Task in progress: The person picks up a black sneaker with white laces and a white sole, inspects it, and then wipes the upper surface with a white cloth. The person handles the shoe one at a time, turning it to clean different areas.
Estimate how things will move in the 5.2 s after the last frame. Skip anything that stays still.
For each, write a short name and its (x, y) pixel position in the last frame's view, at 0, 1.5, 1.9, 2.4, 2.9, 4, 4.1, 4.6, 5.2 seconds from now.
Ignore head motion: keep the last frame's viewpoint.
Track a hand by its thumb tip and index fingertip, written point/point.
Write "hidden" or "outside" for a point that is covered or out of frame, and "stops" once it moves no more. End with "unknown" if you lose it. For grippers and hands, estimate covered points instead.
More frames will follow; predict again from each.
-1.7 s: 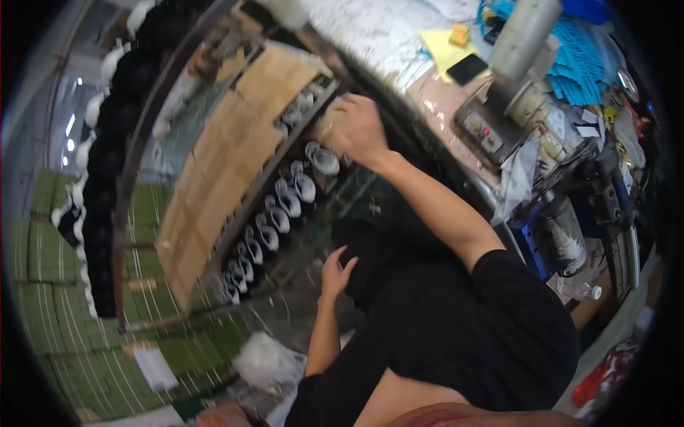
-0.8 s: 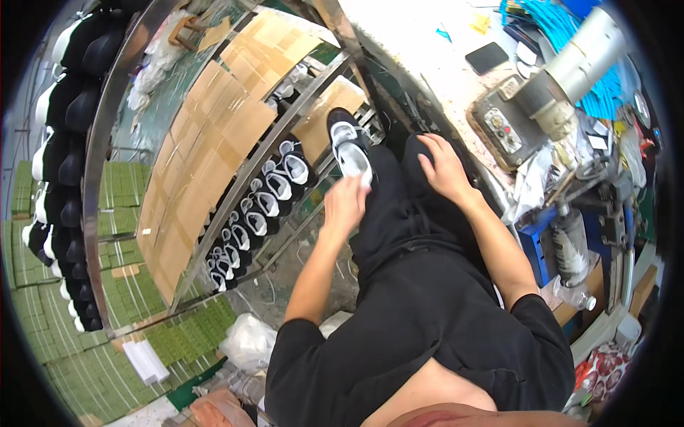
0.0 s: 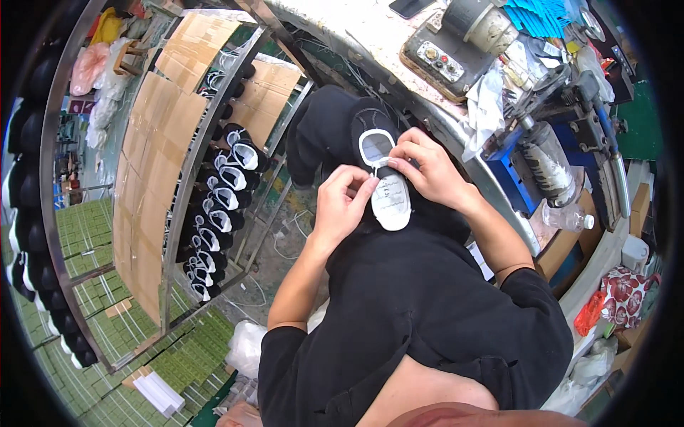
black sneaker with white laces: (382, 165) (361, 73) (362, 77) (369, 81) (378, 103) (473, 13) (473, 15) (486, 21) (506, 34)
left hand: (378, 185)/(369, 177) (369, 148)/(372, 144) (365, 140)/(366, 127) (369, 143)/(372, 135) (386, 187)/(363, 148) (374, 51)/(381, 39) (378, 45)/(384, 33) (406, 39)/(401, 4) (434, 43)/outside
right hand: (394, 163)/(398, 160) (373, 120)/(377, 135) (372, 123)/(371, 128) (388, 140)/(391, 141) (378, 99)/(383, 96) (532, 69)/(508, 54) (536, 76)/(514, 59) (560, 110)/(548, 87) (577, 129)/(569, 103)

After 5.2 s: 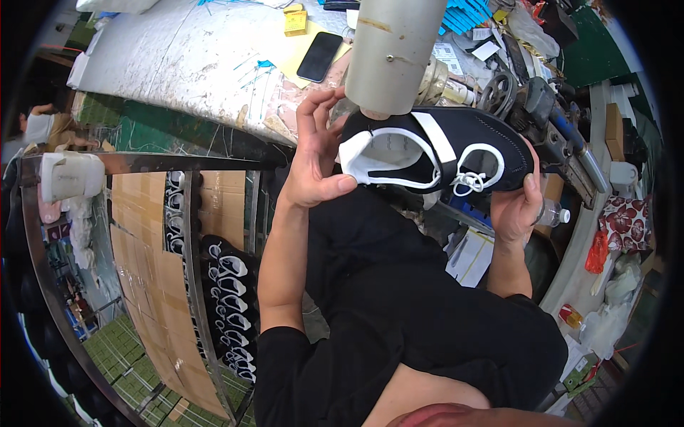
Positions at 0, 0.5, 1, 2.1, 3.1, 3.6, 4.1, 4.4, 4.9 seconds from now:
black sneaker with white laces: (436, 152) (406, 197) (392, 186) (364, 174) (343, 176) (320, 187) (186, 90) hidden hidden
black sneaker with white laces: (230, 262) (230, 262) (230, 262) (230, 262) (230, 262) (230, 262) (230, 262) (230, 262) (230, 246)
left hand: (357, 191)/(334, 90) (352, 256)/(348, 204) (312, 185)/(321, 152) (261, 163)/(283, 140) (265, 211)/(261, 184) (314, 246)/(267, 226) (238, 112)/(202, 114) (252, 146)/(235, 144) (258, 256)/(249, 256)
right hand: (533, 178)/(519, 135) (515, 184)/(498, 139) (495, 185)/(473, 148) (466, 137)/(439, 129) (427, 147)/(422, 112) (396, 125)/(377, 102) (364, 174)/(366, 145) (379, 193)/(377, 179) (348, 210)/(346, 203)

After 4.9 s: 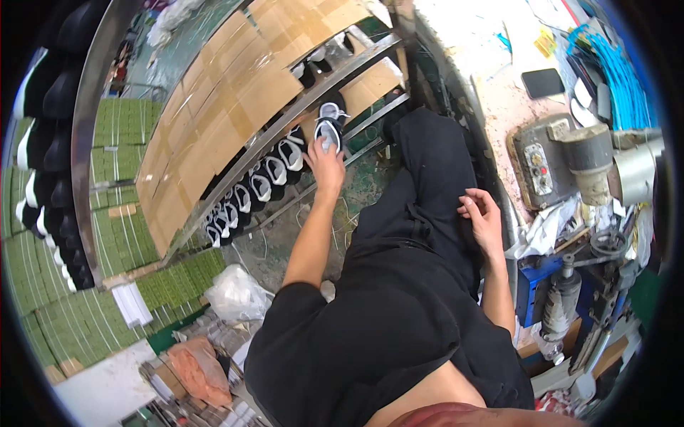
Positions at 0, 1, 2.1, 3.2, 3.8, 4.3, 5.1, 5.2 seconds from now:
black sneaker with white laces: (329, 125) (571, 204) (584, 243) (585, 228) (550, 203) (550, 195) (466, 218) (455, 215)
left hand: (342, 155)/(335, 149) (493, 164)/(506, 121) (539, 211)/(554, 167) (549, 138)/(553, 143) (483, 110)/(490, 112) (473, 129)/(485, 117) (458, 201)/(478, 147) (443, 183)/(465, 141)
right hand: (466, 199)/(465, 191) (604, 247)/(601, 213) (590, 321)/(599, 284) (592, 293)/(585, 262) (586, 238)/(571, 220) (581, 237)/(585, 217) (488, 168)/(478, 154) (477, 165)/(478, 155)

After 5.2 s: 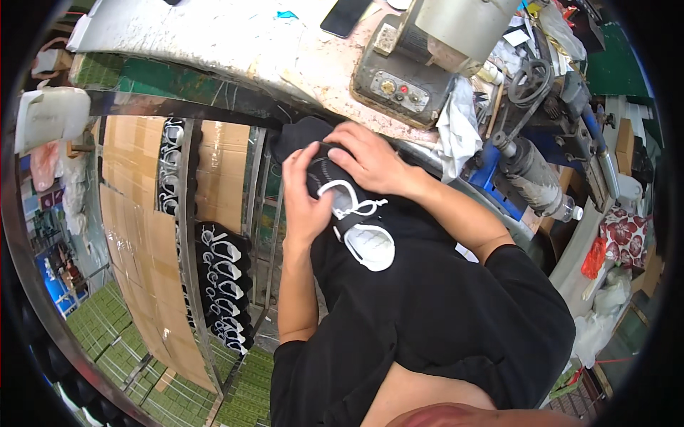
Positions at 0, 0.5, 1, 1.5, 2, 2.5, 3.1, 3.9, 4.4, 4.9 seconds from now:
black sneaker with white laces: (351, 210) (335, 198) (331, 199) (332, 198) (347, 206) (354, 212) (355, 209) (356, 208) (358, 206) (361, 204)
white cloth: (458, 128) (468, 113) (494, 129) (588, 131) stops
small dark rubbing block: hidden hidden hidden hidden hidden (348, 170) (339, 169) (349, 159) (349, 156) (351, 151)
left hand: (325, 189)/(307, 143) (313, 178)/(295, 141) (310, 179)/(288, 146) (313, 177)/(292, 142) (327, 174)/(317, 141) (331, 179)/(323, 148) (332, 178)/(325, 148) (333, 177)/(326, 156) (334, 173)/(329, 155) (338, 172)/(333, 153)
right hand: (336, 150)/(333, 139) (459, 134)/(462, 110) (529, 150)/(527, 135) (592, 141)/(602, 130) (463, 138)/(463, 123) (354, 179)/(346, 166) (348, 165)/(340, 157) (345, 166)/(347, 153) (341, 164)/(349, 160) (345, 161)/(352, 156)

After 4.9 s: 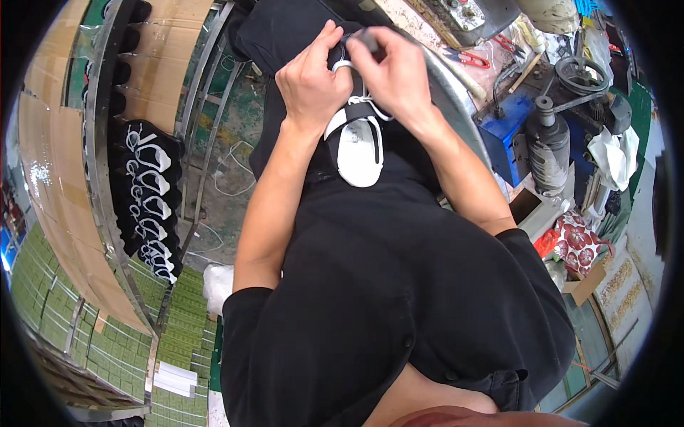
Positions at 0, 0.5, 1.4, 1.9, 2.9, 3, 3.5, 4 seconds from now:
black sneaker with white laces: (355, 112) (353, 112) (351, 114) (356, 114) outside hidden hidden hidden
black sneaker with white laces: (151, 153) (151, 153) (151, 153) (151, 153) (151, 153) (151, 153) (151, 153) (211, 91)
small dark rubbing block: (364, 41) (363, 41) (364, 63) outside (432, 0) (415, 26) (396, 77) hidden
left hand: (334, 62)/(336, 37) (332, 61)/(335, 34) (330, 63)/(333, 36) (334, 70)/(342, 42) outside unknown
right hand: (354, 49)/(362, 47) (355, 51)/(361, 49) (355, 59)/(361, 58) outside outside (415, 19)/(406, 17) (386, 69)/(376, 58) (362, 49)/(351, 36)

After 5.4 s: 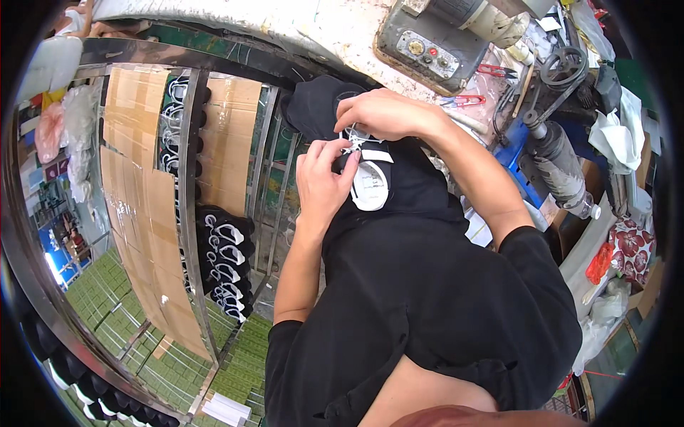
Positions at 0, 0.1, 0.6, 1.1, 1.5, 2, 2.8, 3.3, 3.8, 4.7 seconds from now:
left hand: (357, 157)/(347, 147) (353, 155)/(346, 147) (331, 150)/(330, 148) (322, 149)/(320, 146) (350, 148)/(346, 132) (342, 142)/(347, 139) (293, 118)/(292, 104) (330, 149)/(336, 138) (335, 161)/(334, 155) (353, 162)/(358, 161)
right hand: (364, 129)/(345, 129) (360, 136)/(350, 135) (370, 134)/(366, 127) (393, 141)/(388, 138) (373, 135)/(371, 133) (372, 120)/(372, 123) (395, 137)/(392, 136) (376, 138)/(360, 127) (377, 143)/(373, 135) (359, 151)/(368, 155)

